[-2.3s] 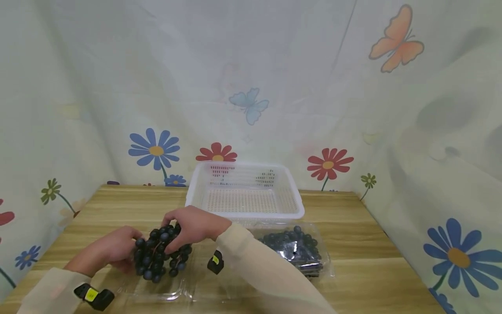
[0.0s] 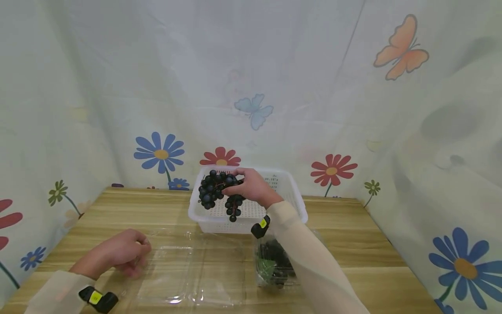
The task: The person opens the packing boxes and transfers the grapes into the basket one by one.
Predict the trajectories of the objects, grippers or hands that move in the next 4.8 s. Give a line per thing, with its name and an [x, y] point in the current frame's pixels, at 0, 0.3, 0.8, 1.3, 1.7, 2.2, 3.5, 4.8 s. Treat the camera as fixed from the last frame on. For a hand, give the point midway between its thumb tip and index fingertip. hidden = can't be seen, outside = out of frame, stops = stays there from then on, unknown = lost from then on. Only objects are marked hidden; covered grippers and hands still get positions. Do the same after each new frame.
small bunch of dark grapes: [220, 192] [225, 187] [229, 189] [230, 196] [230, 199] [231, 200] [232, 202] [235, 203]
right hand: [222, 185] [226, 181] [228, 183] [229, 189] [228, 191] [230, 193] [232, 195] [239, 194]

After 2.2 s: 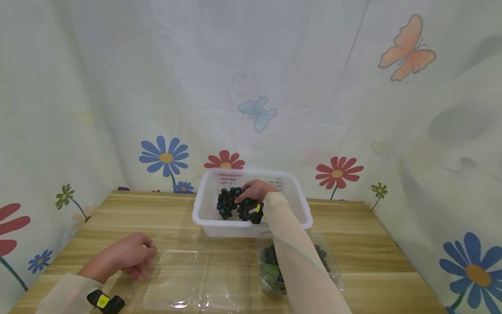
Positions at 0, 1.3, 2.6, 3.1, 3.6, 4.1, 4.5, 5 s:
left hand: [153, 251] [154, 251] [155, 249] [155, 234] [181, 230] [212, 249] [219, 254] [232, 260]
right hand: [234, 196] [236, 198] [243, 197] [247, 195] [249, 194] [250, 200] [252, 204] [255, 215]

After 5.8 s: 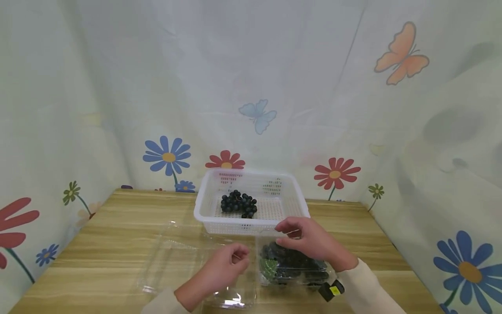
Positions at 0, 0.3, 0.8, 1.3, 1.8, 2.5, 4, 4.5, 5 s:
right hand: [270, 235] [278, 244] [282, 262] [289, 267] [290, 266] [289, 267] [276, 264] [276, 262] [274, 261]

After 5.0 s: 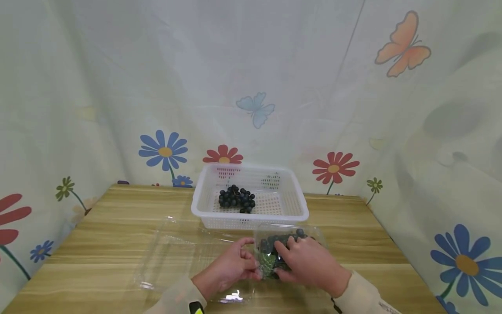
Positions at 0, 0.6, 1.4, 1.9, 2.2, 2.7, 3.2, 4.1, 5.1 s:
bunch of dark grapes with green leaf: [291, 255] [291, 255] [291, 256] [290, 256] [290, 256] [290, 256] [289, 257] [293, 266] [294, 274]
left hand: [252, 250] [253, 249] [253, 250] [254, 252] [253, 252] [252, 252] [253, 252] [250, 256] [244, 256]
right hand: [272, 256] [272, 254] [274, 250] [278, 251] [290, 254] [301, 255] [304, 251] [309, 250] [320, 244]

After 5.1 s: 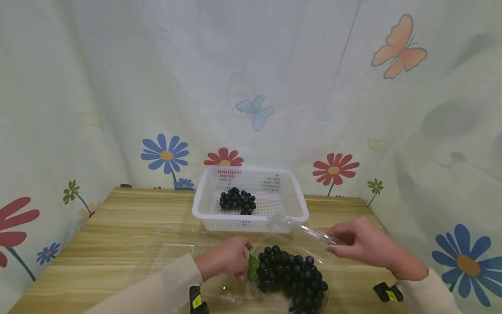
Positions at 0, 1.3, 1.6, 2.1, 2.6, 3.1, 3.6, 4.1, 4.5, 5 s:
clear plastic clamshell box: [296, 263] [314, 271] [312, 273] [310, 274] [308, 276] [306, 274] stops
bunch of dark grapes with green leaf: [292, 274] [283, 278] [281, 278] [280, 278] [280, 277] [279, 274] stops
left hand: [243, 257] [246, 237] [247, 234] [239, 251] [243, 262] [244, 255] [246, 252] [246, 251] [247, 255] [248, 259]
right hand: [318, 244] [350, 255] [353, 265] [354, 269] [354, 273] [352, 279] [348, 284] [348, 278] [325, 251] [290, 240]

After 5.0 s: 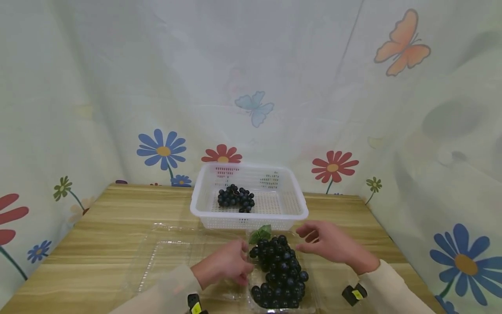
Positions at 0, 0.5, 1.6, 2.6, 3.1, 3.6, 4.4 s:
right hand: [290, 239] [274, 234] [265, 246] [262, 252] stops

